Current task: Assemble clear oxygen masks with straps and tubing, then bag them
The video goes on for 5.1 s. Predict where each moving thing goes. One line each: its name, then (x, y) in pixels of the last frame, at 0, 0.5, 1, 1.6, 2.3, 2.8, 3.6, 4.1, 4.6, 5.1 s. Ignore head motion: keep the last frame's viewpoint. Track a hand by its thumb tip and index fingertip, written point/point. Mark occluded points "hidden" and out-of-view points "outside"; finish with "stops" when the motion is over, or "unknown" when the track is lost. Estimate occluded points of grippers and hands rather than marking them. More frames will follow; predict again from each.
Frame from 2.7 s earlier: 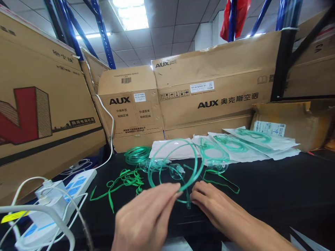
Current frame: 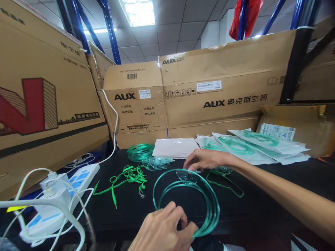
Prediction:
clear oxygen mask with green strap: (222, 170) (222, 170) (222, 170) (222, 170) (222, 170) (222, 170) (222, 170) (222, 170) (223, 158) (238, 143)
coil of green tubing: (186, 202) (182, 191) (181, 190) (182, 193) (180, 200) (182, 192) (183, 201) (184, 198) (185, 198) (182, 195)
clear oxygen mask without strap: (187, 176) (180, 151) (172, 160) stops
left hand: (185, 230)/(189, 231) (181, 215)/(186, 214) (171, 212)/(180, 204) (172, 203)/(175, 201) (161, 195)/(168, 205) (159, 178)/(167, 176) (167, 180)/(173, 167) (171, 179)/(170, 170) (168, 183)/(167, 180) (180, 170)/(182, 166)
right hand: (187, 172)/(185, 171) (179, 155)/(176, 148) (183, 164)/(177, 156) (201, 184)/(193, 176) (198, 176)/(197, 174) (188, 174)/(183, 173) (184, 180)/(182, 178) (197, 161)/(197, 158) (216, 161)/(217, 155) (236, 142)/(236, 139)

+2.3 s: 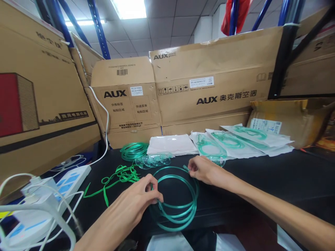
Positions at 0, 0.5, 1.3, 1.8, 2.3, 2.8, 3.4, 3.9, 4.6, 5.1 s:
clear oxygen mask with green strap: (217, 162) (217, 162) (217, 162) (217, 162) (215, 154) (228, 138) (197, 165) (194, 168) (190, 171) (195, 171)
coil of green tubing: (174, 197) (176, 189) (177, 198) (178, 195) (179, 194) (176, 192) (176, 192) (179, 196) stops
left hand: (155, 194)/(162, 203) (152, 177)/(161, 174) (161, 179)/(167, 165) (165, 177)/(164, 168) (162, 181)/(162, 178) (174, 167)/(176, 163) (179, 167)/(183, 163) (182, 166)/(185, 166) (181, 165)/(184, 166) (182, 164)/(187, 162)
right hand: (192, 172)/(191, 171) (182, 171)/(177, 170) (178, 177)/(176, 175) (190, 158)/(190, 155) (209, 157)/(210, 151) (226, 138)/(227, 134) (197, 169)/(194, 161) (190, 173)/(188, 163) (189, 170)/(185, 166) (191, 166)/(189, 166)

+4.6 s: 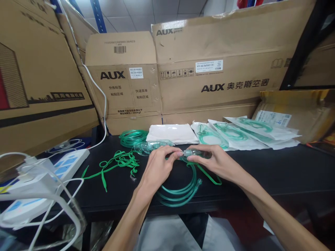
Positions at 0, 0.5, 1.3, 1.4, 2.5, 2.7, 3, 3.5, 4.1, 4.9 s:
clear oxygen mask with green strap: (194, 155) (198, 154) (196, 157) (197, 157) (184, 160) (184, 163) (188, 161) (181, 144) (192, 134) (216, 132)
coil of green tubing: (177, 183) (177, 183) (177, 183) (177, 183) (177, 189) (184, 196) (190, 189) (190, 170) (191, 165) (226, 160)
left hand: (180, 152)/(184, 153) (181, 152)/(186, 150) (177, 154)/(181, 157) (177, 155)/(181, 159) (164, 168)/(169, 162) (166, 179)/(169, 173) (173, 175)/(173, 170) (177, 160)/(174, 158) (180, 154)/(181, 148) (187, 137)/(185, 133)
right hand: (188, 157)/(184, 154) (191, 154)/(189, 154) (189, 158)/(187, 152) (188, 159)/(186, 153) (189, 236)/(187, 244) (193, 205)/(190, 214) (198, 185)/(191, 186) (196, 165)/(192, 178) (187, 152)/(186, 151) (208, 146)/(209, 150)

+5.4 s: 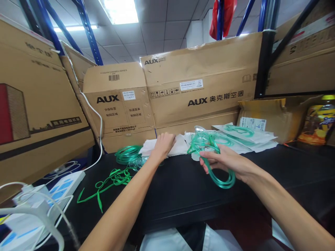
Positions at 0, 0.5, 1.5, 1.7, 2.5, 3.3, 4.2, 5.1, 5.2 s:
clear oxygen mask with green strap: (200, 140) (232, 135) (216, 171) (211, 176) (198, 181) (188, 174) (187, 174) (215, 130) (214, 130)
coil of green tubing: (217, 165) (258, 177) (245, 216) (243, 216) (233, 219) (226, 212) (212, 195) (231, 135) (230, 135)
white and clear packaging bag: (165, 146) (179, 167) (178, 166) (178, 167) (176, 166) (172, 177) (182, 187) (227, 134) (227, 134)
left hand: (176, 141)/(173, 138) (169, 187)/(177, 184) (184, 191)/(185, 188) (193, 182)/(189, 184) (188, 166)/(194, 161) (204, 179)/(212, 173) (217, 193)/(223, 183) (214, 224)/(233, 210) (213, 227)/(231, 213)
right hand: (200, 154)/(203, 157) (233, 157)/(235, 169) (222, 198)/(227, 204) (216, 208)/(220, 208) (199, 199)/(208, 202) (197, 199)/(191, 191) (214, 191)/(207, 185) (223, 126)/(220, 126) (224, 127)/(221, 127)

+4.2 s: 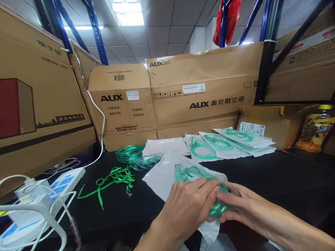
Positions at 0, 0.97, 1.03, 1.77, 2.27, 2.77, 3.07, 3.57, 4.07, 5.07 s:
clear oxygen mask with green strap: (187, 174) (215, 133) (215, 133) (210, 135) stops
coil of green tubing: (212, 195) (231, 139) (230, 139) (225, 140) stops
clear oxygen mask without strap: (151, 160) (151, 160) (151, 160) (151, 160) (151, 160) (156, 152) (166, 176) (173, 171) (176, 173) (172, 173)
white and clear packaging bag: (183, 187) (227, 137) (227, 137) (224, 140) stops
small metal nose clip: hidden hidden hidden hidden hidden hidden (129, 195) (132, 199) (138, 192) (161, 170)
left hand: (217, 193)/(222, 184) (213, 224)/(232, 211) (212, 227)/(230, 213) unknown
right hand: (214, 191)/(206, 186) (223, 130)/(220, 130) (224, 131)/(221, 131) (244, 150)/(241, 148) (161, 165)/(155, 151) (159, 159)/(158, 146) (173, 182)/(169, 168) (175, 179)/(170, 167) (176, 177)/(170, 166) (176, 178)/(174, 169)

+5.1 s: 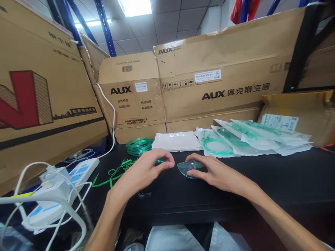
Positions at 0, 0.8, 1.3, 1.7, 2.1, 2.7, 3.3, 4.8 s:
clear oxygen mask without strap: (188, 168) (189, 176) (190, 169) (190, 166) (192, 167) (191, 163) (192, 157) (197, 163)
small metal nose clip: (172, 163) (180, 172) (179, 165) (180, 163) (181, 164) (182, 157) (182, 151) (187, 151)
left hand: (173, 163)/(173, 166) (182, 176)/(184, 170) (183, 169)/(186, 158) (185, 170)/(187, 153) (186, 170)/(190, 154) (182, 158)/(188, 149) (186, 155)/(185, 164) (190, 153)/(191, 160)
right hand: (189, 173)/(186, 163) (184, 178)/(180, 173) (184, 167)/(180, 165) (187, 164)/(182, 163) (186, 164)/(180, 160) (188, 171)/(180, 151) (190, 164)/(187, 148) (189, 163)/(185, 144)

